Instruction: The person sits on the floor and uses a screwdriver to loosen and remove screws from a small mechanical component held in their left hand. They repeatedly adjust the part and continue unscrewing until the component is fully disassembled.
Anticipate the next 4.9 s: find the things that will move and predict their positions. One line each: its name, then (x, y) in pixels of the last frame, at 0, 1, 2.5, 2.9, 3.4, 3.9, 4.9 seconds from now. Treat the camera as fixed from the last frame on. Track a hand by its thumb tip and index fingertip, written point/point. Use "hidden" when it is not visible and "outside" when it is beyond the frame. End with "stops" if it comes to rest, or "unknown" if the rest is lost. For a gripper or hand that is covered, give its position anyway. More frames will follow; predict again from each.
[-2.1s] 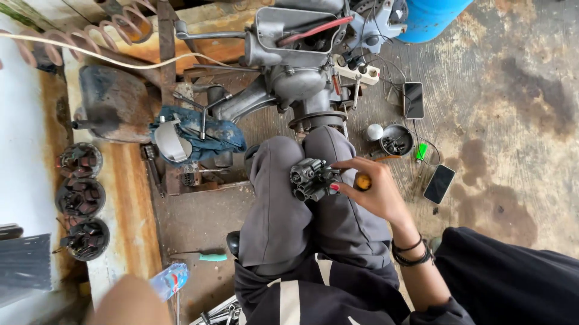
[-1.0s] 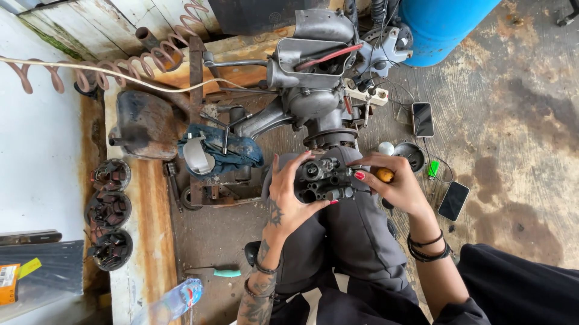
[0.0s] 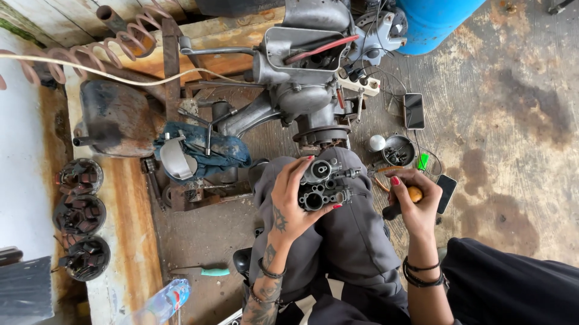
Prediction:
gray metal carburetor: (324, 184) (311, 187) (305, 186) (307, 186) (314, 191) (311, 189) (309, 193)
black and orange screwdriver: (410, 194) (396, 192) (325, 184) (325, 176) (308, 172) (303, 170) (300, 184)
left hand: (338, 201)/(310, 159) (324, 206)/(295, 162) (325, 202)/(299, 158) (327, 201)/(301, 157) (336, 207)/(303, 159) (336, 198)/(303, 161) (328, 191)/(304, 172)
right hand: (391, 178)/(387, 177) (434, 187)/(417, 183) (323, 198)/(324, 191) (322, 186)/(321, 183) (297, 167)/(295, 166) (296, 153)/(299, 162) (281, 175)/(289, 185)

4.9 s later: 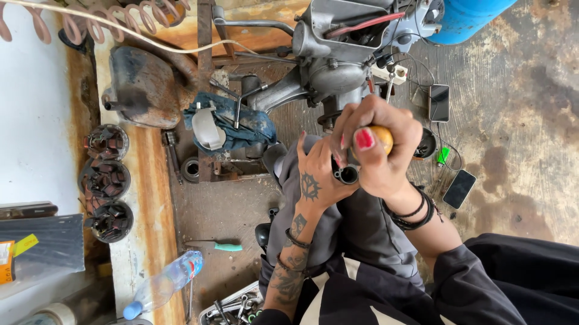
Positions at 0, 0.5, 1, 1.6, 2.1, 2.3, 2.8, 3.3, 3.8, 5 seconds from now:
gray metal carburetor: (346, 170) (342, 172) (354, 159) (347, 164) (351, 162) (351, 162) (353, 162) (356, 163) (364, 176) (355, 159)
black and orange screwdriver: (371, 144) (379, 154) (418, 150) (389, 141) (411, 125) (448, 138) (453, 146) (467, 165) (460, 189) (466, 137)
left hand: (365, 168)/(342, 148) (367, 170)/(341, 138) (380, 175)/(352, 131) (371, 171)/(348, 133) (373, 178)/(346, 136) (372, 180)/(346, 134) (373, 180)/(349, 138) (375, 180)/(349, 141) (364, 200)/(346, 151) (374, 182)/(352, 144)
right hand: (358, 132)/(353, 148) (357, 147)/(356, 168) (418, 144)/(401, 149) (387, 126)/(374, 133) (463, 91)/(441, 104) (535, 111)/(499, 119) (508, 122)/(485, 127) (527, 151)/(502, 151) (437, 205)/(435, 179) (440, 151)/(450, 128)

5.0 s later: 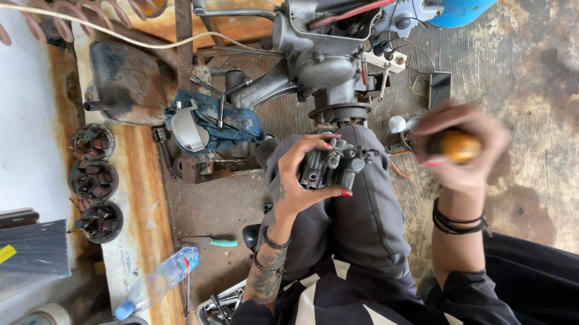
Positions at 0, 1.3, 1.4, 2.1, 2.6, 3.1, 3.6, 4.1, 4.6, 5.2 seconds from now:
black and orange screwdriver: (450, 145) (396, 159) (395, 158) (383, 154) (394, 151) (412, 156) (417, 162) (417, 175) (420, 175) (416, 156)
left hand: (352, 192)/(329, 150) (344, 172)/(343, 153) (344, 172)/(343, 153) (343, 172)/(345, 153) stops
right hand: (421, 159)/(432, 135) (447, 168)/(493, 168) (465, 161)/(492, 164) (460, 132)/(455, 154) (454, 152)/(438, 170) (505, 174)/(454, 152) (542, 167)/(452, 146) (513, 202)/(463, 152) (558, 189)/(476, 142) (527, 142)/(501, 122)

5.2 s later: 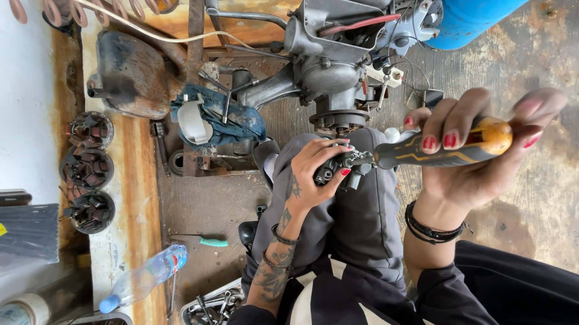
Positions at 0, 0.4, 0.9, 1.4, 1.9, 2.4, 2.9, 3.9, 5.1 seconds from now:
right hand: (531, 134)/(509, 117) (517, 159)/(494, 120) (554, 167)/(494, 141) (511, 191)/(502, 142) (472, 169)/(502, 132) (492, 174)/(483, 139) (488, 173)/(487, 132) (483, 177)/(492, 142) (490, 163)/(509, 132)

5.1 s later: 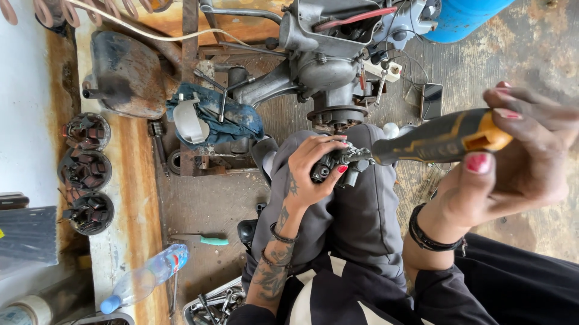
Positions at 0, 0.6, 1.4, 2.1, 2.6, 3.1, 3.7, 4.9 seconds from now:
black and orange screwdriver: (427, 142) (431, 147) (432, 138) (446, 138) (463, 152) (444, 144) (445, 146) (450, 145)
right hand: (483, 156)/(503, 124) (491, 183)/(507, 127) (498, 157)/(512, 118) (460, 149)/(509, 133) (552, 169)/(521, 133) (533, 164)/(524, 130) (505, 166)/(529, 127) (541, 156)/(534, 102)

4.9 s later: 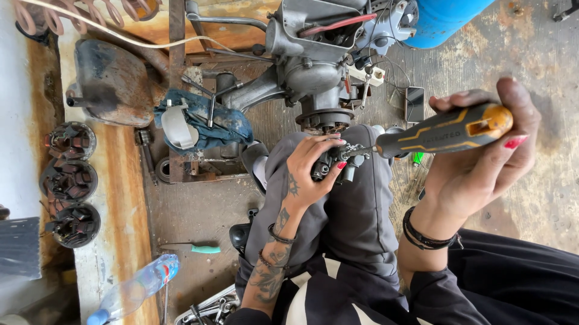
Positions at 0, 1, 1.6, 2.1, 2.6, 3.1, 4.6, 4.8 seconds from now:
black and orange screwdriver: (432, 135) (420, 131) (436, 140) (438, 141) (440, 159) (442, 179) (386, 189) (382, 185)
left hand: (343, 160)/(342, 145) (341, 157)/(335, 141) (350, 161)/(341, 142) (350, 167)/(344, 145) (354, 164)/(343, 148) (357, 165)/(343, 149) (357, 172)/(358, 163) (356, 169)/(354, 159)
right hand: (514, 139)/(504, 90) (465, 143)/(496, 112) (473, 155)/(511, 129) (501, 145)/(503, 118) (527, 162)/(494, 142) (565, 170)/(491, 192) (358, 175)/(362, 175) (354, 172)/(359, 171)

